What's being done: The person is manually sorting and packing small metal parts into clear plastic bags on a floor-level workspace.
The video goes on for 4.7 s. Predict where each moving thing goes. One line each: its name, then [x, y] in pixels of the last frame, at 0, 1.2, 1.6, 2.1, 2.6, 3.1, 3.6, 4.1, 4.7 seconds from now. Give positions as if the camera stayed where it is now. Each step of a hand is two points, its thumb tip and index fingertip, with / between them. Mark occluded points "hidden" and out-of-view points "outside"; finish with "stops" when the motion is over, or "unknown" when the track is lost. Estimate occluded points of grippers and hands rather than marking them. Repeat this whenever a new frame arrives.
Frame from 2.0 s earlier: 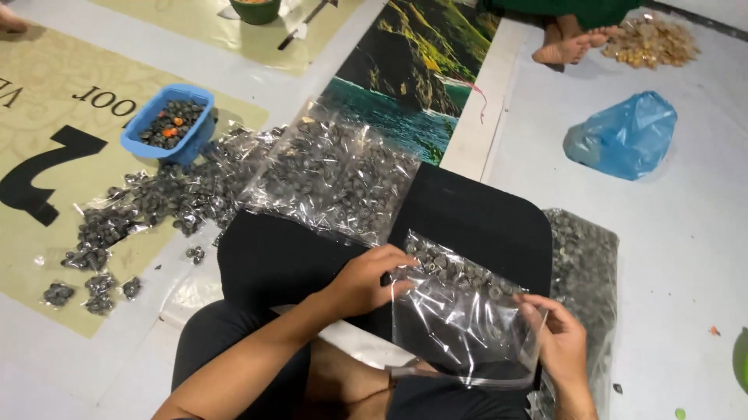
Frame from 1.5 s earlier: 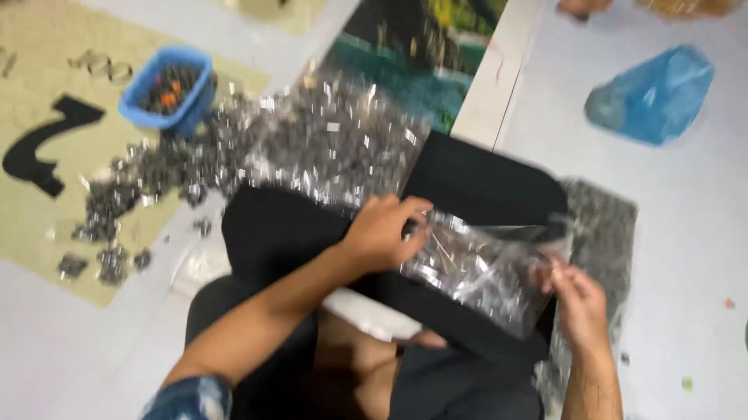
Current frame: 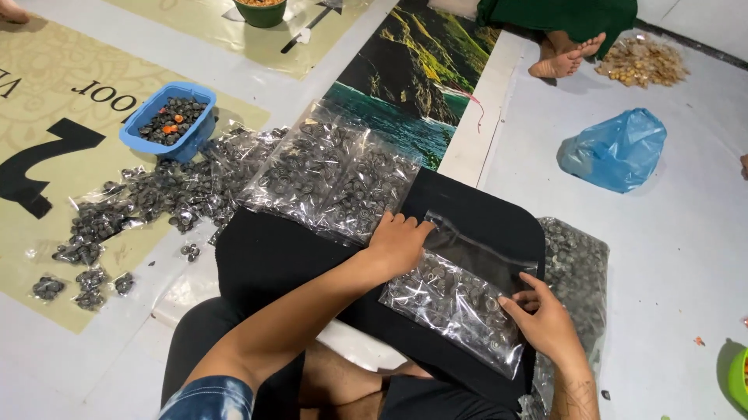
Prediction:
clear plastic bag filled with dark round parts: [458, 297] [462, 300] [466, 285] [445, 304] [436, 293] [437, 278] [437, 285] [442, 298] [434, 294]
left hand: [418, 249]/[426, 225] [417, 253]/[430, 226] [420, 253]/[427, 219] [373, 331]/[381, 287] [374, 316]/[377, 314] [380, 286]/[368, 282] [379, 285]/[384, 266] [395, 294]/[394, 278] [391, 307]/[390, 292]
right hand: [502, 304]/[523, 280] [517, 309]/[525, 279] [535, 299]/[565, 261] [495, 377]/[505, 358] [500, 339]/[497, 340] [497, 330]/[511, 316] [495, 334]/[498, 325] [507, 361]/[514, 337] [532, 331]/[537, 328]

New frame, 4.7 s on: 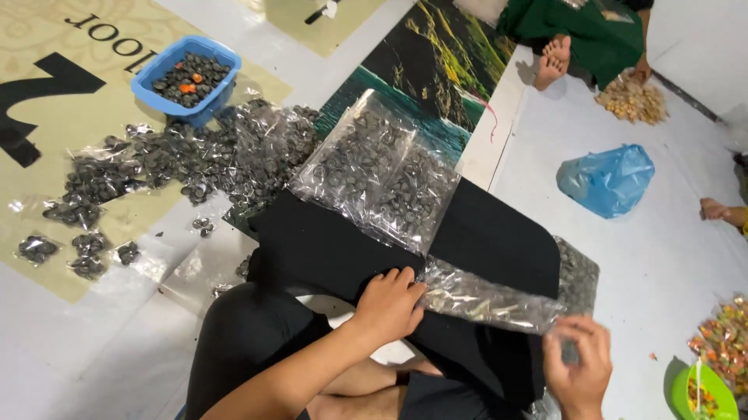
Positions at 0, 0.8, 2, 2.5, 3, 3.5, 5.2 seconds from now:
clear plastic bag filled with dark round parts: [491, 301] [450, 255] [419, 181] [405, 173] stops
left hand: [418, 302]/[419, 287] [410, 299]/[414, 311] [422, 271]/[404, 222] [428, 264]/[424, 222] stops
right hand: [549, 338]/[555, 335] [517, 186]/[531, 195] [433, 124]/[441, 119] [406, 163]/[420, 133] [406, 147]/[426, 118] [351, 141]/[363, 103] unknown

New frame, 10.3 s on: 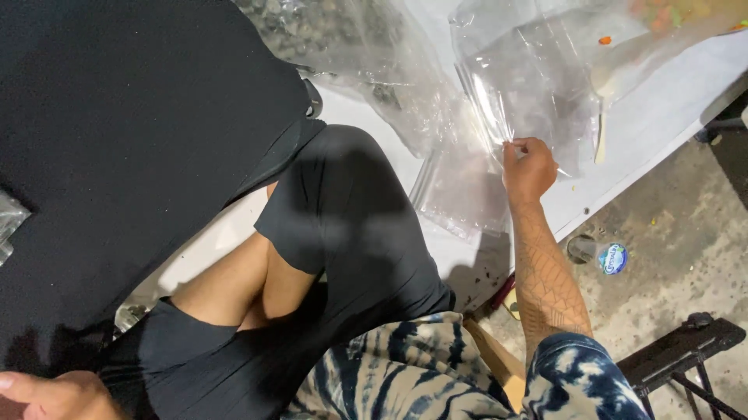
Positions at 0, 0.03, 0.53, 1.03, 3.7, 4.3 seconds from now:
empty clear plastic bag: [526, 93] [527, 93] [519, 86] [518, 107] outside outside
right hand: [507, 147]/[514, 148] [507, 147]/[515, 148] [546, 141]/[546, 133] [549, 149]/[560, 150] [186, 405]/outside [74, 369]/outside

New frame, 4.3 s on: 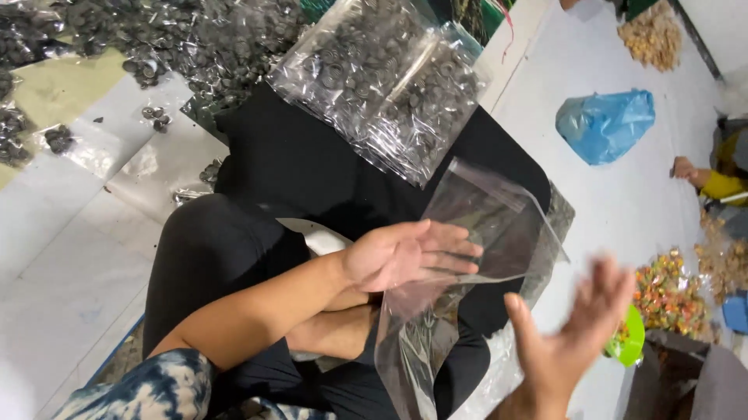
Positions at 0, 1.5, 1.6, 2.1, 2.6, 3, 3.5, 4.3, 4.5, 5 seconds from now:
empty clear plastic bag: [456, 268] [552, 292] [542, 290] [496, 284] [510, 256] [530, 277] [517, 262] [490, 267] [485, 275] [482, 265]
left hand: [424, 224]/[467, 235] [429, 255]/[435, 254] [428, 233]/[435, 233] [532, 207]/[533, 198] [611, 166]/[572, 156] [539, 198]/[567, 169] [508, 248]/[520, 245] [448, 251]/[465, 238] [455, 245]/[462, 228] [460, 252]/[493, 223]
right hand: [511, 303]/[609, 270] [655, 370]/[657, 347] [625, 382]/[626, 360] [498, 360]/[489, 327] [499, 352]/[496, 347] [518, 372]/[517, 373] [480, 355]/[493, 360] [490, 366]/[519, 371] [481, 361]/[510, 365] [477, 367]/[507, 369]

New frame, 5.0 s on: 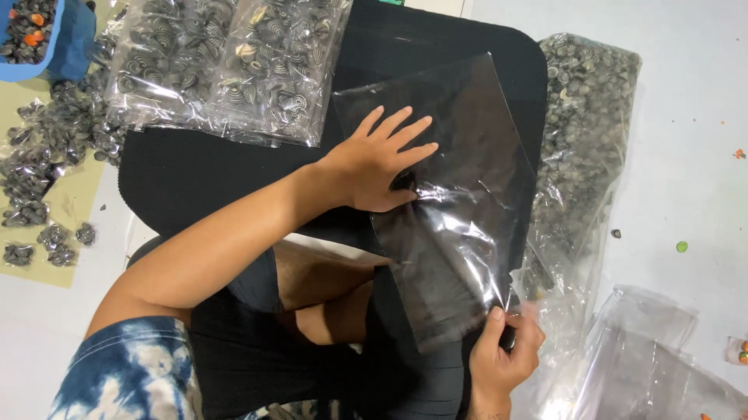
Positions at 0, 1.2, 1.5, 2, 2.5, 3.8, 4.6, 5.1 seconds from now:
empty clear plastic bag: [446, 198] [410, 140] [414, 128] [417, 117] [417, 119] [529, 184] [496, 176] [498, 183]
left hand: [408, 197]/[432, 145] [389, 218]/[394, 183] [387, 215]/[399, 181] [394, 209]/[396, 194] [391, 193]/[390, 195] [381, 229]/[373, 190] [394, 237]/[393, 199] [399, 240]/[408, 204]
right hand: [496, 313]/[528, 308] [434, 253]/[448, 254] [432, 250]/[452, 245] [417, 236]/[445, 216] [415, 237]/[450, 218] [585, 289]/[587, 280] [536, 273]/[564, 273] [509, 270]/[546, 264]

